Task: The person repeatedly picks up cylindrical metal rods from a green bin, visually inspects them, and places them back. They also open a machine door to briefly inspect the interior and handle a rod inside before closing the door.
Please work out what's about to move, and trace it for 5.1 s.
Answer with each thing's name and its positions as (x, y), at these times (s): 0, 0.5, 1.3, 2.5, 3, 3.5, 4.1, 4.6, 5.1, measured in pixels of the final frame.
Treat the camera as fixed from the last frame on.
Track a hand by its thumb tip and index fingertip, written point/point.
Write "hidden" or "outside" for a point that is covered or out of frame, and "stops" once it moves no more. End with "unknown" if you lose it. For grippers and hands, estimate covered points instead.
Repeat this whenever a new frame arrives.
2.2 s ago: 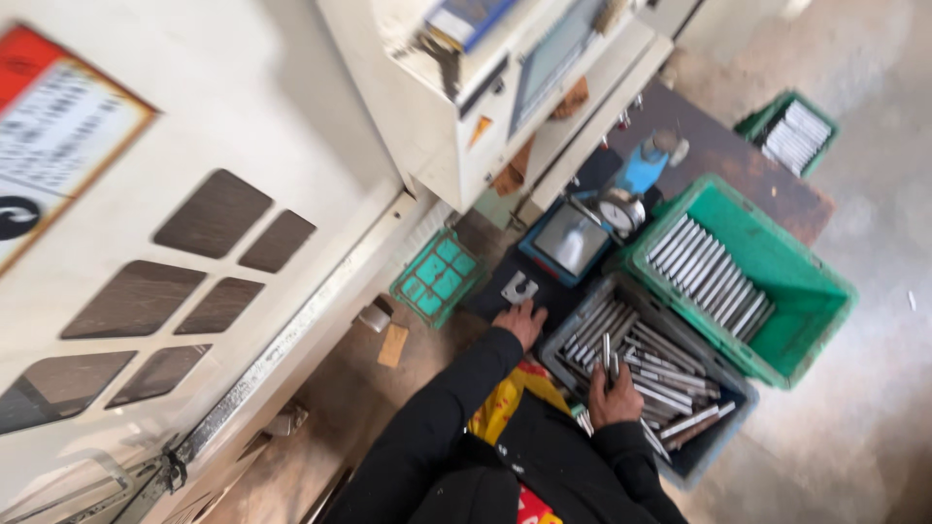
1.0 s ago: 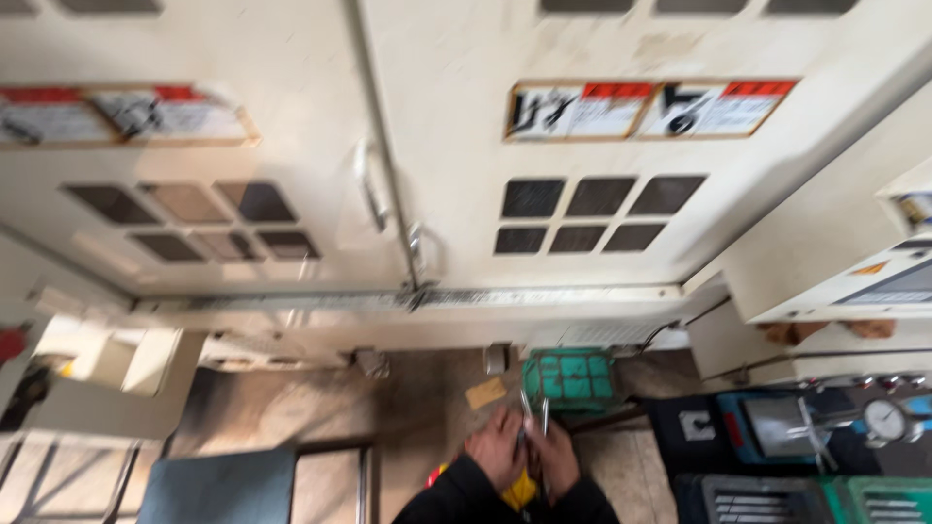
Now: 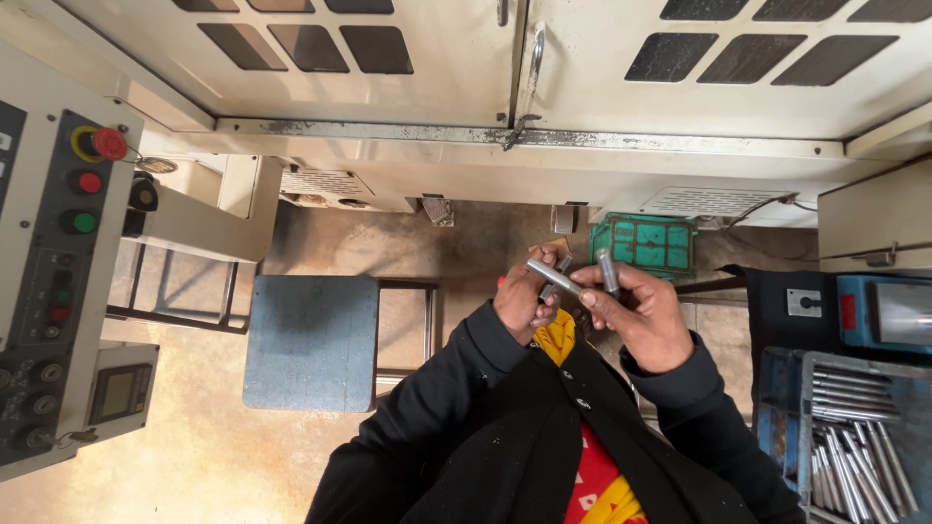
steel rod: (555, 277) (544, 284) (535, 315) hidden (454, 223) (454, 223) (454, 223) (423, 156) (415, 189)
steel rod: (607, 272) (603, 276) (580, 312) (516, 288) (500, 291) (504, 310) (520, 254) (476, 184) (467, 229)
U-shaped metal snap gauge: (553, 287) (556, 292) (551, 309) (500, 313) (509, 296) (503, 293) (469, 310) (483, 266) (468, 252)
left hand: (545, 262)/(562, 259) (548, 264)/(565, 271) (542, 278)/(557, 290) (491, 285)/(505, 280) (499, 278)/(514, 276) (496, 286)/(510, 289) (457, 298)/(468, 301) (469, 260)/(478, 260) (456, 244)/(465, 244)
right hand: (589, 300)/(581, 281) (577, 301)/(577, 295) (542, 340)/(564, 328) (539, 306)/(533, 279) (522, 301)/(522, 297) (506, 325)/(508, 309) (509, 262)/(511, 267) (473, 185)/(476, 184) (470, 227)/(475, 226)

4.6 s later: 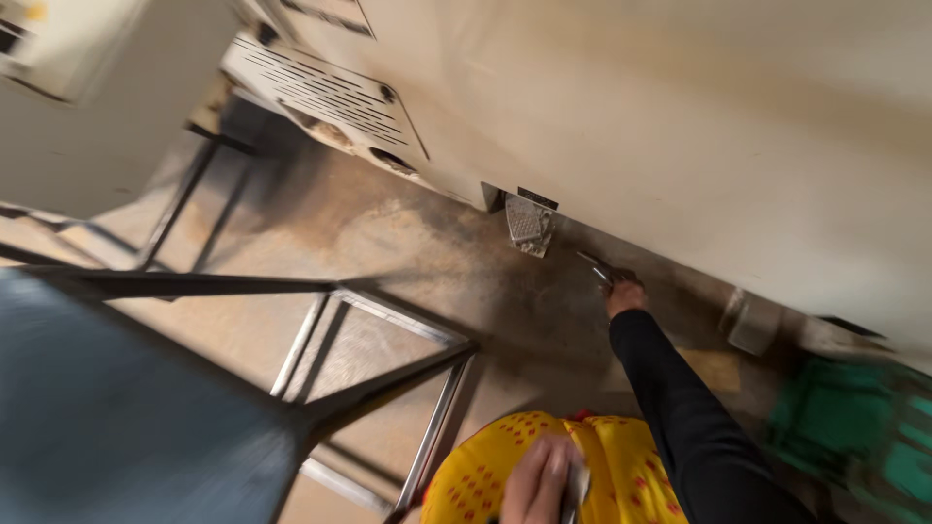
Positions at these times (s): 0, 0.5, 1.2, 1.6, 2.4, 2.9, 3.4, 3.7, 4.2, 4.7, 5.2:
steel rod: (591, 261) (544, 357) hidden hidden hidden hidden hidden hidden hidden hidden hidden
steel rod: (601, 274) (554, 338) outside hidden hidden hidden hidden hidden hidden hidden hidden
U-shaped metal snap gauge: (575, 485) (561, 451) outside hidden hidden hidden hidden hidden outside outside hidden
left hand: (553, 454)/(567, 460) (544, 419)/(560, 425) outside unknown
right hand: (597, 273)/(601, 272) (561, 339)/(568, 338) outside unknown

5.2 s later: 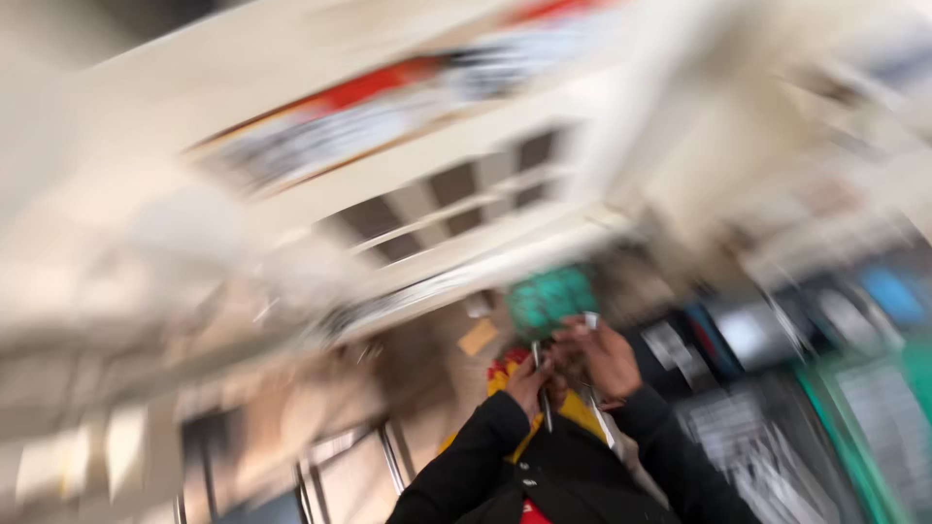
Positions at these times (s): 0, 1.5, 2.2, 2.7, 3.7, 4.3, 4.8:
cream machine door with windows: (102, 313) outside outside outside outside outside outside
cream machine door with windows: (408, 175) (502, 161) hidden hidden hidden hidden hidden
steel rod: (600, 400) hidden outside outside outside outside outside
steel rod: (542, 387) outside outside outside outside outside outside
left hand: (546, 362)/(553, 358) outside outside outside outside outside outside
right hand: (578, 333)/(564, 330) (425, 184)/(432, 183) (25, 121)/(23, 126) (81, 101)/(70, 116) (55, 174)/(35, 135) (66, 195)/(47, 155) (53, 265)/(56, 267)

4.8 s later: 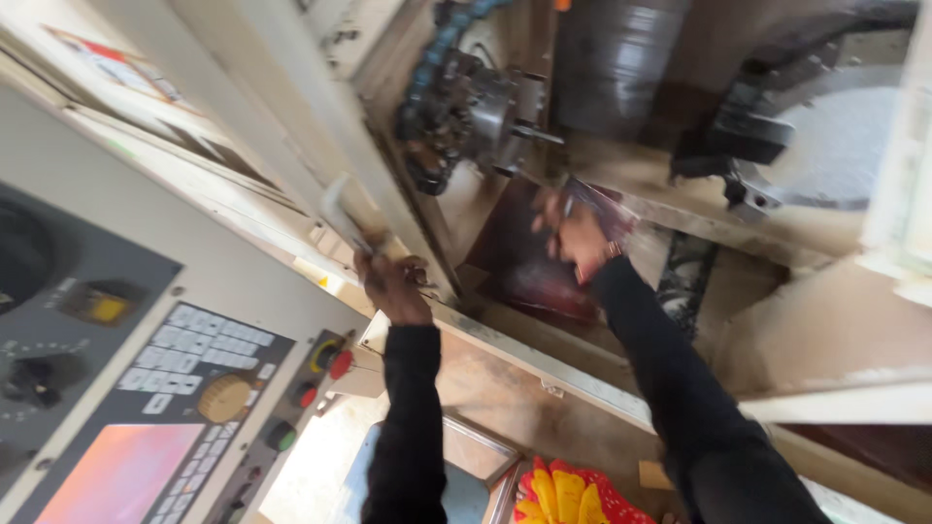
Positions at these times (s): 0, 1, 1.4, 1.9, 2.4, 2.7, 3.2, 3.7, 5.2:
steel rod: (364, 250) (834, 471) (863, 405) outside outside hidden hidden hidden outside
machined steel rod: (568, 208) outside outside (634, 496) (537, 408) (530, 406) (528, 404) (518, 405) hidden
machined steel rod: hidden (927, 377) (901, 386) (633, 497) (544, 413) (534, 412) hidden hidden hidden
left hand: (397, 271)/(403, 264) (807, 434)/(817, 457) (830, 376)/(850, 374) (629, 504)/(626, 510) (539, 411)/(531, 400) (530, 409)/(520, 404) (525, 412)/(516, 397) (516, 412)/(509, 396) (545, 394)/(528, 388)
right hand: (554, 215)/(546, 211) outside outside outside outside outside outside outside (828, 229)/(825, 227)

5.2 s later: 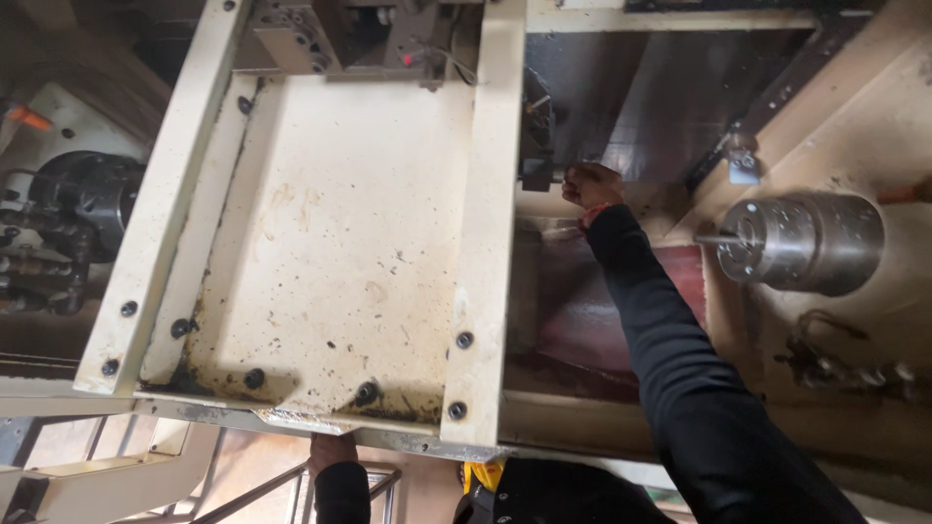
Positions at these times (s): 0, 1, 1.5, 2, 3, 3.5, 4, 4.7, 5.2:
cream machine door with windows: hidden hidden outside outside outside outside (103, 301) (157, 349) (157, 349)
cream machine door with windows: outside outside outside outside outside (506, 467) (468, 430) (468, 504) (468, 504)
machined steel rod: hidden (333, 398) (101, 485) outside outside (124, 356) (263, 427) outside outside
machined steel rod: hidden hidden (97, 498) outside outside (113, 361) (254, 432) outside outside
left hand: (346, 411)/(330, 409) (348, 398)/(324, 385) (58, 480)/(72, 474) outside outside (131, 378)/(119, 333) (266, 438)/(260, 394) outside outside
right hand: (571, 169)/(572, 167) (663, 238)/(650, 233) (459, 366)/(458, 366) (466, 418)/(467, 418) outside/(556, 523) (468, 443)/(463, 443) (338, 431)/(347, 416) outside outside

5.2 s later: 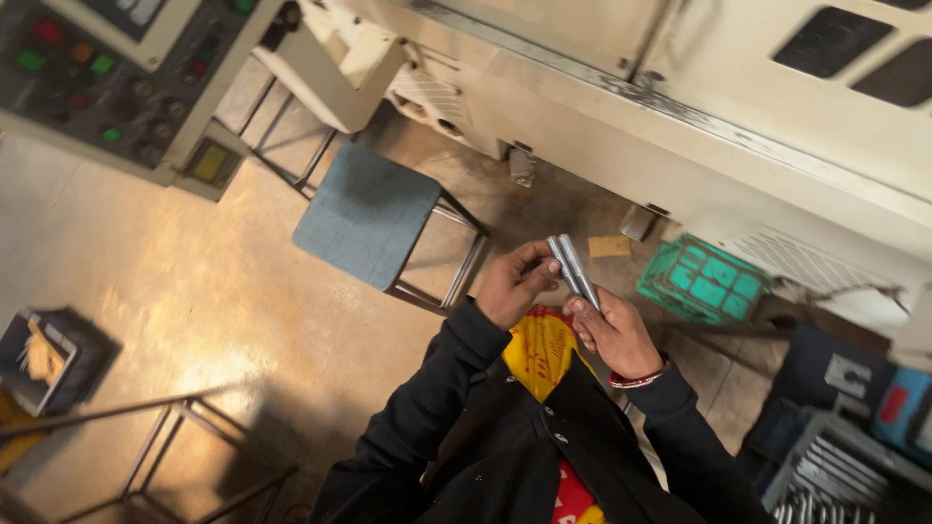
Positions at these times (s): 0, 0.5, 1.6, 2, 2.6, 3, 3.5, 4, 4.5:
machined steel rod: (580, 271) (623, 274) (524, 281) (517, 280) (507, 284) (505, 290) (508, 293) (517, 300) (518, 303)
machined steel rod: (566, 271) (605, 269) (517, 286) (503, 269) hidden hidden hidden (499, 297) hidden
left hand: (553, 267)/(561, 246) (589, 271)/(597, 262) (489, 245)/(513, 230) (480, 261)/(499, 231) (466, 251)/(496, 240) (464, 267)/(493, 249) (458, 257)/(493, 247) (473, 278)/(497, 253) (472, 267)/(492, 248)
right hand: (578, 302)/(569, 313) (614, 310)/(591, 299) (503, 308)/(530, 301) (512, 306)/(544, 280) (520, 314)/(544, 280) (521, 316)/(539, 276) (519, 320)/(546, 284) (506, 331)/(535, 299) (503, 327)/(534, 292)

